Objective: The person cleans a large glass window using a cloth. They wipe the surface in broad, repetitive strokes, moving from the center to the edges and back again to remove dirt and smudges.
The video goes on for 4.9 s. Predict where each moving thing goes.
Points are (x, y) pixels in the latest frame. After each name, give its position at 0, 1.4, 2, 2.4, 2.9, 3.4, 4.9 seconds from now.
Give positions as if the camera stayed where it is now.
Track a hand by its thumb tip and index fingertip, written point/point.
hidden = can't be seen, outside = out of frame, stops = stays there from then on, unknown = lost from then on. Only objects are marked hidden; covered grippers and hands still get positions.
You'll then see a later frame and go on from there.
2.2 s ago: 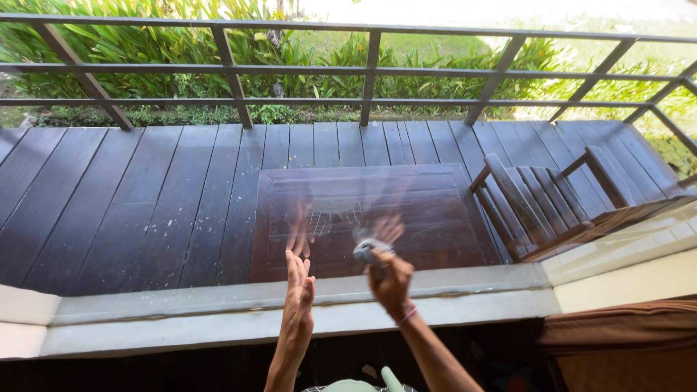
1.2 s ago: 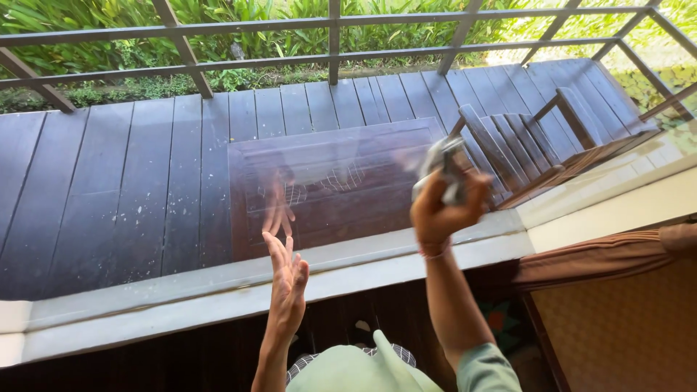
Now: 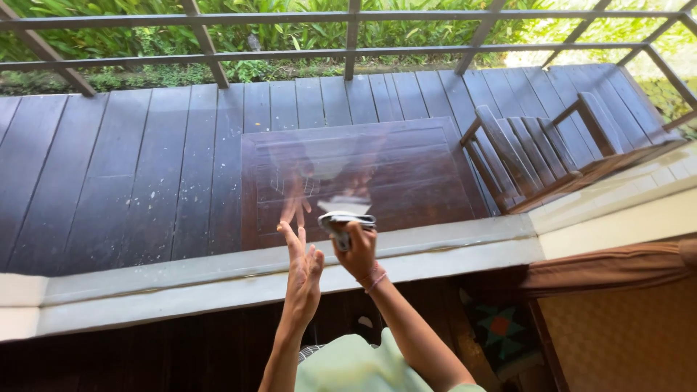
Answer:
gray cleaning cloth: (345, 223) (364, 224) outside (529, 148) (404, 243) outside outside
left hand: (319, 255)/(279, 221) (296, 261)/(275, 219) (286, 254)/(267, 213) (371, 264)/(326, 227) (447, 249)/(391, 233) (444, 237)/(389, 213) (440, 261)/(395, 217)
right hand: (334, 231)/(341, 231) (356, 226)/(361, 223) (694, 95)/outside (504, 163)/(537, 166) (407, 254)/(406, 245) outside outside

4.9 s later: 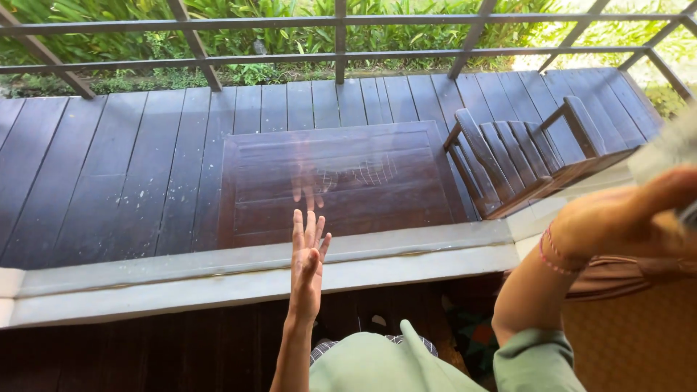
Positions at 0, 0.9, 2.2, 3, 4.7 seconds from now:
gray cleaning cloth: (673, 163) (326, 239) (391, 159) (398, 249) outside
left hand: (314, 251)/(296, 209) (301, 257)/(284, 228) (305, 252)/(293, 215) (271, 253)/(278, 219) (434, 204)/(387, 187)
right hand: (684, 172)/(690, 188) (324, 248)/(318, 241) (374, 163)/(381, 147) (396, 246)/(399, 241) outside

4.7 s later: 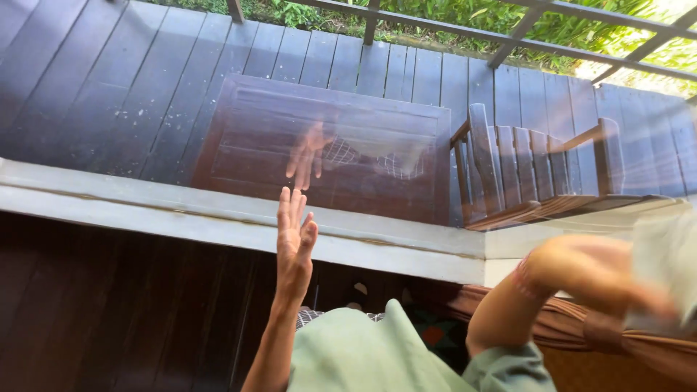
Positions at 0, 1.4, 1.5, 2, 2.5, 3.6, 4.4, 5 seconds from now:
gray cleaning cloth: (667, 267) outside outside (375, 215) outside (438, 245) (510, 221) (463, 247)
left hand: (314, 224)/(288, 188) (332, 233)/(309, 187) (339, 233)/(311, 186) (363, 249)/(330, 202) (430, 254)/(399, 196) (442, 251)/(397, 210) (462, 253)/(409, 210) (456, 252)/(406, 207)
right hand: (651, 285)/(691, 282) outside outside (365, 224)/(365, 223) outside (445, 240)/(440, 231) (495, 231)/(492, 219) (474, 248)/(471, 244)

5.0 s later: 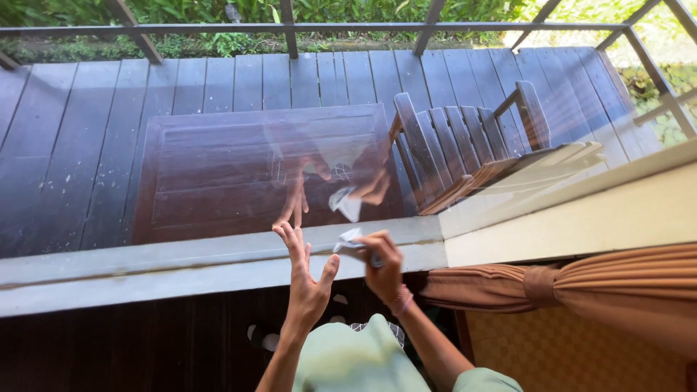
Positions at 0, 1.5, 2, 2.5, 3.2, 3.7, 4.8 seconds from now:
gray cleaning cloth: (354, 247) (286, 280) (169, 318) outside outside outside outside
left hand: (336, 256)/(282, 223) (273, 267)/(245, 241) (162, 323)/(156, 311) outside outside outside outside
right hand: (363, 246)/(361, 242) (280, 270)/(275, 267) (156, 309)/(151, 297) outside outside outside outside

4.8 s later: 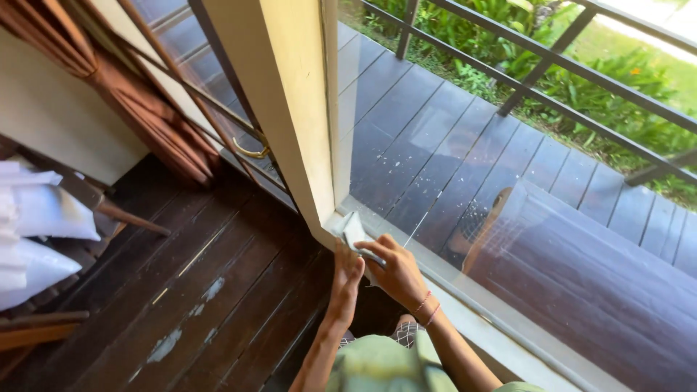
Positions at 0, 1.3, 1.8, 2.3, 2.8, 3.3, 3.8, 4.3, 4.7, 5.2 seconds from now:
gray cleaning cloth: (357, 237) (352, 124) (367, 149) (404, 146) (370, 179) (472, 109) (373, 185) (396, 156) (442, 144) (402, 206)
left hand: (360, 260)/(345, 238) (358, 146)/(352, 126) (377, 165)/(373, 146) (413, 164)/(418, 159) (381, 196)/(382, 183) (479, 152)/(495, 139) (378, 201)/(382, 188) (418, 176)/(423, 162) (462, 181)/(478, 175) (409, 227)/(423, 232)
right hand: (363, 260)/(358, 246) (432, 256)/(428, 249) (432, 255)/(428, 249) (436, 255)/(431, 250) (430, 259)/(426, 249) (429, 259)/(427, 249) (428, 263)/(425, 253) (427, 264)/(422, 252) (430, 266)/(425, 255) (425, 261)/(422, 251)

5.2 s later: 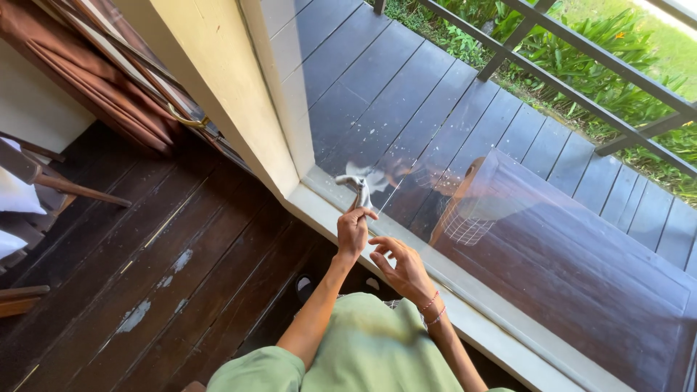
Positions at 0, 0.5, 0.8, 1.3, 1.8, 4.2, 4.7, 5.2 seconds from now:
gray cleaning cloth: (357, 191) (371, 231) (356, 221) (353, 230) (365, 241) (354, 191) outside (381, 183)
left hand: (364, 212)/(377, 219) (354, 243)/(355, 215) (341, 225)/(354, 217) (334, 222)/(356, 217) (365, 244)/(373, 234) unknown
right hand: (370, 254)/(369, 242) (384, 253)/(392, 214) (372, 245)/(366, 237) (357, 263)/(362, 230) (366, 250)/(370, 229) (374, 192)/(355, 188) (616, 201)/(655, 166) (380, 200)/(359, 186)

